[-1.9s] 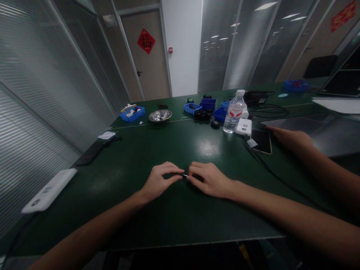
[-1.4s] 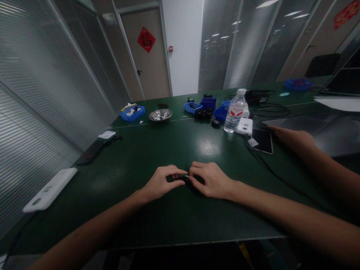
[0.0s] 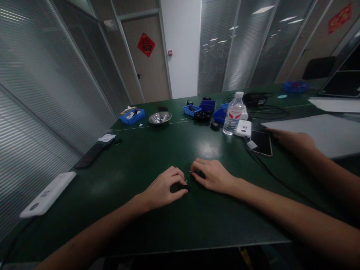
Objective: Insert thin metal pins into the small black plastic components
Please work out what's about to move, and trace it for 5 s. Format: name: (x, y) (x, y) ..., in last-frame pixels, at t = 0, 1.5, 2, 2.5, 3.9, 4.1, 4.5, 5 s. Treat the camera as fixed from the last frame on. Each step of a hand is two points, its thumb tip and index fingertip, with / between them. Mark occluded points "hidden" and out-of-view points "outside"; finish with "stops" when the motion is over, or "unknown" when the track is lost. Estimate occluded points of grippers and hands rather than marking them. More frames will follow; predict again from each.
small black plastic component: (185, 187) (101, 162) hidden hidden hidden hidden hidden hidden
left hand: (186, 193)/(187, 188) (99, 163)/(101, 161) unknown

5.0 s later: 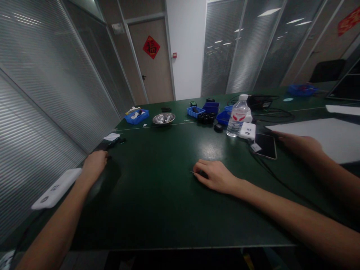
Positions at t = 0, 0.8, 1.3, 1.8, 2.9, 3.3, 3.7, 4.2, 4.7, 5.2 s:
small black plastic component: (109, 157) (118, 157) (189, 173) (188, 174) (184, 170) (184, 171) (184, 172) (184, 174) stops
left hand: (108, 159)/(109, 161) (117, 158)/(117, 158) (184, 181)/(191, 178) (180, 178)/(188, 176) (182, 174)/(188, 168) (183, 174)/(189, 170) (184, 175)/(189, 171) (184, 178)/(189, 173) (184, 178)/(189, 176) (185, 180)/(188, 177)
right hand: (198, 176)/(196, 174) (197, 175)/(196, 174) (196, 175)/(196, 174) (197, 177)/(197, 175) (194, 187)/(185, 160) (193, 192)/(184, 160) unknown

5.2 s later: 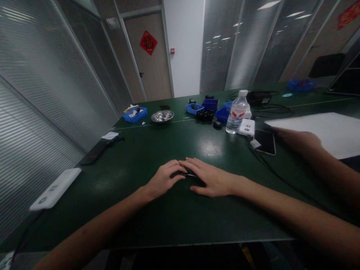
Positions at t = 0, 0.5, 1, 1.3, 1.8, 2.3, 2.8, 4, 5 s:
thin metal pin: (191, 175) (191, 175) (192, 176) (192, 176) (192, 176) (193, 177) (192, 176) (194, 161) (194, 162)
small black plastic component: (184, 174) (185, 174) (185, 175) (185, 175) (186, 175) (187, 178) (186, 177) (185, 176) (106, 156)
left hand: (184, 178)/(188, 174) (185, 178)/(188, 174) (185, 179)/(190, 175) (187, 180)/(190, 176) (188, 180)/(193, 176) (189, 184)/(195, 179) (186, 176)/(192, 176) (184, 179)/(185, 175) (104, 158)/(104, 156)
right hand: (194, 192)/(180, 163) (194, 192)/(180, 164) (193, 192)/(180, 165) (193, 192)/(180, 165) (194, 193)/(180, 165) (195, 190)/(180, 166) (194, 190)/(180, 164) (199, 167)/(198, 166) (199, 167)/(197, 166)

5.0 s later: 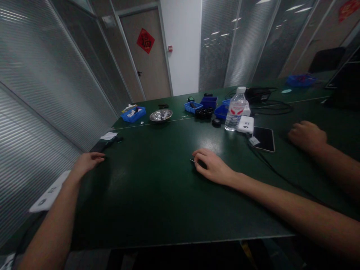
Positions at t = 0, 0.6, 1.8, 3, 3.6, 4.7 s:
thin metal pin: (192, 160) (192, 161) (192, 161) (189, 169) (189, 171) (189, 174)
small black plastic component: hidden hidden (103, 157) (186, 171) (185, 172) (184, 174)
left hand: (103, 158)/(103, 156) (103, 157)/(102, 155) (101, 157)/(100, 158) (181, 177)/(189, 173) (183, 179)/(188, 168) (182, 177)/(185, 173)
right hand: (198, 166)/(196, 165) (197, 167)/(196, 167) (197, 167)/(196, 167) (194, 172)/(190, 171) (195, 174)/(191, 173) (195, 177)/(197, 179)

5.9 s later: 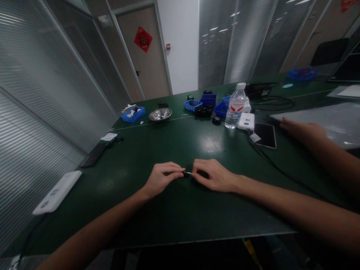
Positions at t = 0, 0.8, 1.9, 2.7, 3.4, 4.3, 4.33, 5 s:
small black plastic component: (185, 173) (184, 172) (181, 167) (183, 174) (185, 175) (186, 179) (186, 179) (186, 175)
left hand: (182, 176)/(186, 171) (181, 173)/(184, 170) (178, 171)/(182, 164) (181, 179)/(185, 173) (184, 180)/(188, 173) (187, 187)/(191, 175) (187, 187)/(190, 175) (181, 178)/(188, 175)
right hand: (194, 176)/(195, 178) (194, 175)/(196, 177) (192, 172)/(191, 173) (192, 175)/(191, 176) (191, 178)/(189, 178) (196, 174)/(197, 174) (196, 174)/(197, 174) (196, 169)/(196, 168)

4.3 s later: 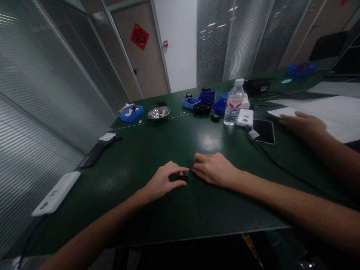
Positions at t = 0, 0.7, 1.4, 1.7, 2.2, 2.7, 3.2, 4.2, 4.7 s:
small black plastic component: (185, 177) (185, 173) (147, 153) (126, 153) (114, 153) (113, 153) hidden hidden hidden
left hand: (186, 185)/(189, 173) (180, 177)/(187, 173) (146, 157)/(150, 152) (125, 156)/(127, 151) (114, 155)/(115, 151) (111, 155)/(112, 151) (111, 154)/(112, 153) (104, 157)/(105, 156) (104, 157)/(105, 156)
right hand: (195, 172)/(196, 172) (195, 167)/(195, 166) stops

